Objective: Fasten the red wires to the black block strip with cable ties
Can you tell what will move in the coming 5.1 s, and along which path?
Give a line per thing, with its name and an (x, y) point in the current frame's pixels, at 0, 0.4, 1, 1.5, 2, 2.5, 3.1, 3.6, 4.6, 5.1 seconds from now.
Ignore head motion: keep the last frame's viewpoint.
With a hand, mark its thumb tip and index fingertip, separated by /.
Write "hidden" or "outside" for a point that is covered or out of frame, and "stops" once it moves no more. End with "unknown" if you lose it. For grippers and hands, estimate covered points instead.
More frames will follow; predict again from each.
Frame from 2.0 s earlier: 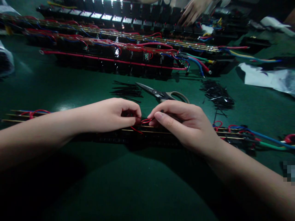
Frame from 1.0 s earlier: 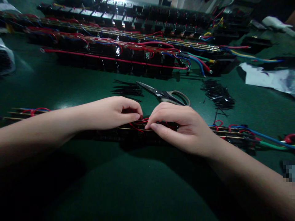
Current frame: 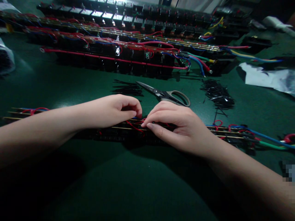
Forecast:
black cable tie: hidden hidden (137, 113) (138, 115) (141, 117) (142, 118) (142, 119) (143, 118) (144, 119) (145, 120)
left hand: (139, 114)/(139, 119) (137, 112)/(137, 117) (137, 106)/(138, 107) (140, 107)/(139, 105) (142, 117)/(140, 113) (142, 117)/(140, 115) (140, 116)/(142, 117) (142, 117)/(143, 118) (141, 117)/(143, 119) (136, 116)/(140, 121)
right hand: (147, 124)/(141, 127) (149, 124)/(141, 125) (150, 121)/(146, 123) (149, 121)/(145, 123) (149, 122)/(146, 123) (147, 121)/(145, 123) (146, 121)/(145, 123) (146, 120)/(145, 123) (146, 121)/(145, 122) (146, 121)/(145, 124)

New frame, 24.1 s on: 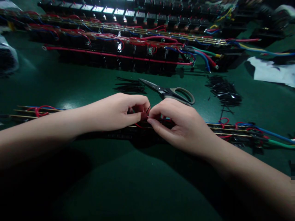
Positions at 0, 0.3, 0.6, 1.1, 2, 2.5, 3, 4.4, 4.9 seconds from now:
left hand: (143, 115)/(144, 119) (143, 115)/(145, 119) (142, 115)/(144, 119) (142, 115)/(145, 118) (143, 114)/(145, 117) (143, 110)/(146, 113) (144, 108)/(144, 111) (125, 96)/(127, 95) (126, 93)/(129, 93)

